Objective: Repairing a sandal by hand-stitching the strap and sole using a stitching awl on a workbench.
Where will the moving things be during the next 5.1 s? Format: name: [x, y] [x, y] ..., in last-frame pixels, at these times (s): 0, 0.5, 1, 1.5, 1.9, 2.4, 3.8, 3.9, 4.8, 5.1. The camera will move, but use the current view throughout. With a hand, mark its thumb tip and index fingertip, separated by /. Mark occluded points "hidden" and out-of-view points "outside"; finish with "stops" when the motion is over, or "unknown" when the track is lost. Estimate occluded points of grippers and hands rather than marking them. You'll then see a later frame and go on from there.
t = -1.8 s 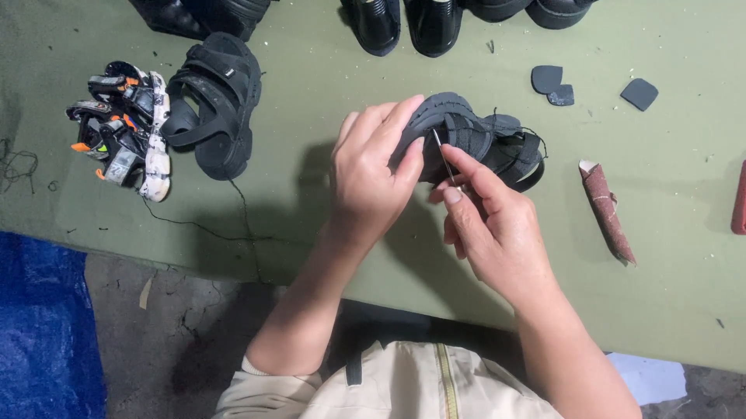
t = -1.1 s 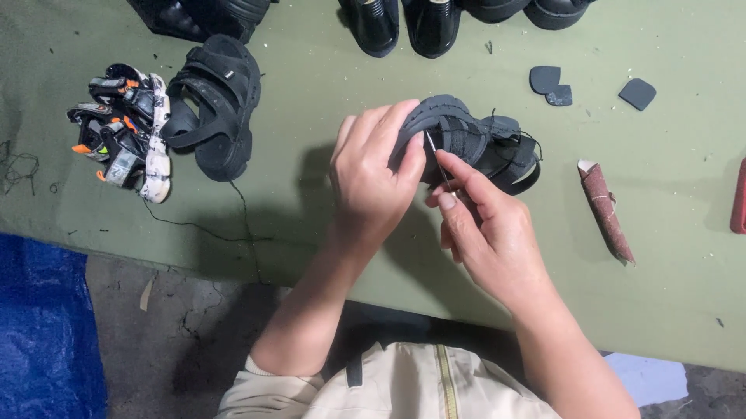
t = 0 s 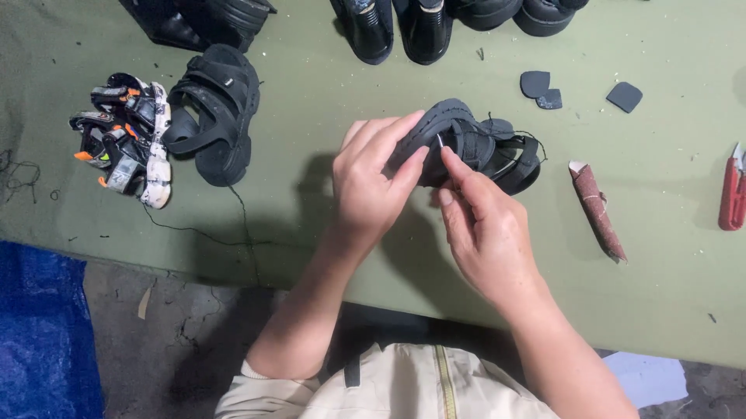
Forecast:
black strapped sandal: [464, 145] [474, 146] [487, 144] [491, 140] [497, 138] [496, 140] [458, 138] stops
wooden-handled stitching awl: [457, 196] [463, 196] [472, 196] [481, 201] [489, 200] [480, 195] [469, 204] [464, 204] [455, 195] [455, 197]
left hand: [418, 144]/[417, 117] [433, 149]/[430, 120] [447, 146]/[444, 118] [448, 144]/[449, 113] [454, 142]/[455, 112] [450, 139]/[455, 109] [409, 120]/[410, 91] [407, 116]/[408, 87] [417, 126]/[416, 90] [421, 124]/[414, 90]
right hand: [447, 196]/[447, 152] [455, 191]/[450, 152] [465, 186]/[460, 149] [474, 179]/[469, 140] [484, 172]/[474, 132] [470, 174]/[468, 139] [466, 188]/[455, 153] [459, 191]/[452, 155] [446, 186]/[444, 147] [442, 192]/[441, 152]

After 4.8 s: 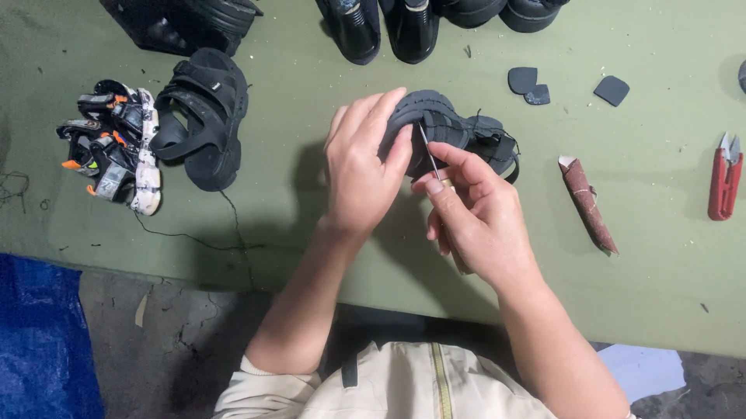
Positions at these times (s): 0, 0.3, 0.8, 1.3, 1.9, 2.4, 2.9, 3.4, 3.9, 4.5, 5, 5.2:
wooden-handled stitching awl: [443, 193] [443, 195] [442, 193] [441, 197] [449, 201] [445, 195] [442, 195] [439, 197] [445, 191] [449, 190] [459, 194] [464, 195]
left hand: [404, 124]/[400, 89] [407, 122]/[399, 89] [407, 134]/[397, 89] [403, 125]/[400, 92] [400, 126]/[396, 95] [406, 127]/[403, 94] [401, 132]/[399, 94] [401, 131]/[400, 96] [405, 138]/[400, 98] [408, 141]/[407, 105] [413, 139]/[410, 103] [405, 134]/[401, 98]
right hand: [433, 184]/[431, 145] [430, 190]/[428, 150] [433, 185]/[431, 145] [430, 191]/[428, 151] [439, 200]/[434, 160] [434, 190]/[429, 151] [432, 189]/[426, 153] [428, 193]/[421, 155] [430, 189]/[430, 149] [435, 187]/[432, 151] [451, 183]/[443, 143] [458, 188]/[450, 146]

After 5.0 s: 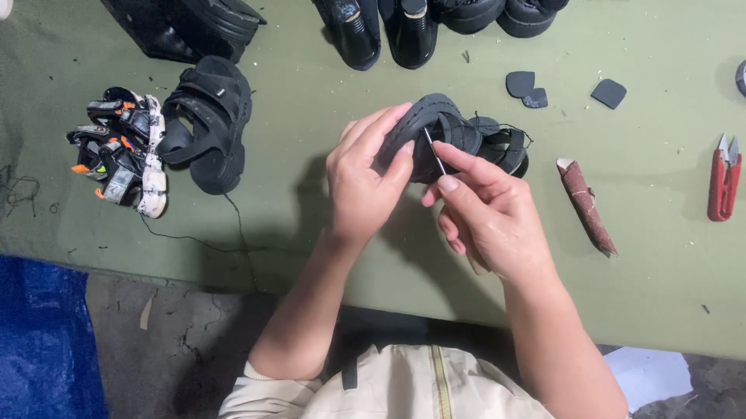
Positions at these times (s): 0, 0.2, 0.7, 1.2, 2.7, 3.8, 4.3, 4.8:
black strapped sandal: [452, 140] [448, 138] [444, 141] [432, 138] [440, 115] [442, 116] stops
wooden-handled stitching awl: [453, 196] [458, 197] [453, 196] [477, 190] [434, 158] [442, 167] [446, 162] [446, 160]
left hand: [409, 142]/[405, 108] [401, 137]/[397, 103] [402, 140]/[400, 107] [397, 119]/[394, 91] [408, 93]/[408, 61] [408, 96]/[409, 64] [411, 100]/[415, 66] [411, 101]/[415, 68]
right hand: [445, 185]/[438, 146] [453, 190]/[444, 149] [446, 191]/[440, 148] [468, 178]/[468, 140] [425, 155]/[427, 117] [431, 173]/[433, 130] [436, 168]/[434, 125] [437, 169]/[433, 124]

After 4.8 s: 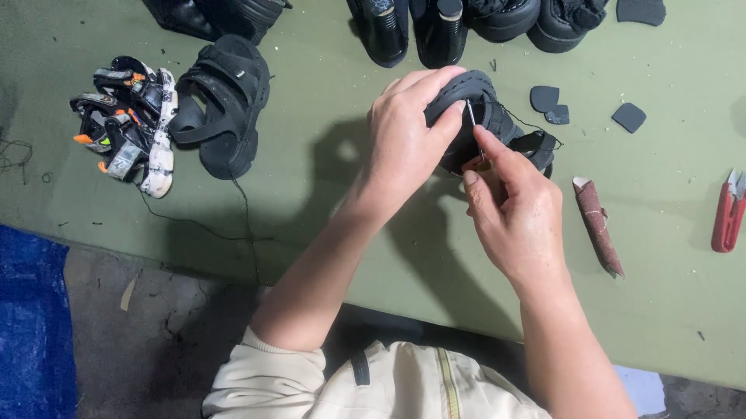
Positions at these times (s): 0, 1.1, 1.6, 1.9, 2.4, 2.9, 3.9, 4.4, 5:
black strapped sandal: [486, 127] [487, 131] [487, 130] [486, 130] [484, 132] [481, 134] [523, 152] [531, 155] [523, 157]
wooden-handled stitching awl: [486, 170] [489, 174] [489, 174] [486, 173] [483, 173] [481, 175] [529, 192] [545, 196] [553, 203]
left hand: [453, 105]/[461, 72] [452, 110]/[458, 74] [450, 109]/[456, 76] [449, 109]/[452, 77] [447, 110]/[453, 77] [441, 117]/[449, 82] [484, 140]/[496, 111] [491, 145]/[509, 117] [489, 143]/[503, 115]
right hand: [475, 177]/[477, 132] [481, 181]/[477, 138] [480, 185]/[475, 140] [478, 185]/[473, 140] [476, 183]/[469, 140] [472, 182]/[472, 139] [517, 193]/[528, 156] [529, 190]/[525, 159] [545, 172]/[520, 155]

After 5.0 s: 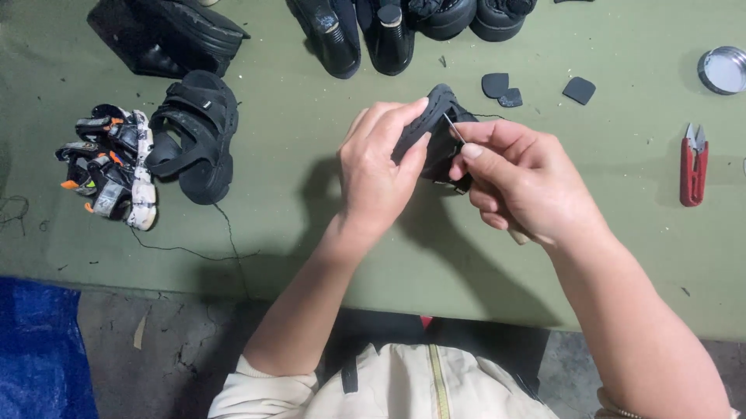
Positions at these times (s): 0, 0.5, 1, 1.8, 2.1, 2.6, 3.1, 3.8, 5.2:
black strapped sandal: [449, 139] [434, 132] [429, 126] [435, 125] [436, 128] [438, 134] [437, 135] [432, 136] [421, 134]
wooden-handled stitching awl: [483, 177] [471, 159] [443, 169] [442, 169] [448, 170] [446, 170] [453, 177] [449, 173] [462, 176]
left hand: [418, 131]/[421, 104] [411, 120]/[411, 90] [409, 106]/[401, 81] [407, 106]/[402, 80] [409, 107]/[404, 82] [408, 110]/[406, 81] [408, 110]/[409, 84] [404, 107]/[404, 79] [395, 111]/[391, 88]
right hand: [468, 149]/[448, 137] [449, 151]/[446, 115] [437, 140]/[439, 120] [431, 159]/[424, 115] [444, 146]/[428, 115] [439, 165]/[432, 127] [450, 151]/[428, 114] [437, 176]/[431, 122] [460, 156]/[447, 134]

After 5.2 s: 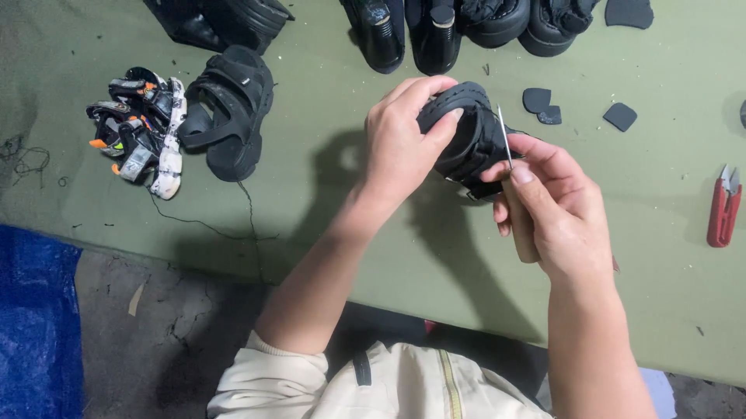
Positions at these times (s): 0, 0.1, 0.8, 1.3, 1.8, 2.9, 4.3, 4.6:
black strapped sandal: [474, 139] [475, 139] [486, 178] [481, 185] [488, 187] [488, 180] [508, 185] [520, 167]
wooden-handled stitching awl: [515, 186] [520, 188] [545, 155] [501, 138] [507, 138] [523, 169] [493, 216] [512, 206]
left hand: [451, 112]/[452, 87] [447, 110]/[444, 86] [452, 156]/[446, 140] [449, 166]/[445, 147] [448, 171]/[449, 139] [461, 161]/[461, 136] [474, 163]/[479, 134] [492, 146]/[502, 116]
right hand: [518, 165]/[504, 142] [524, 169]/[510, 142] [511, 172]/[525, 118] [485, 156]/[475, 111] [484, 156]/[482, 111] [493, 177]/[503, 135] [481, 218]/[483, 179] [502, 208]/[505, 164]

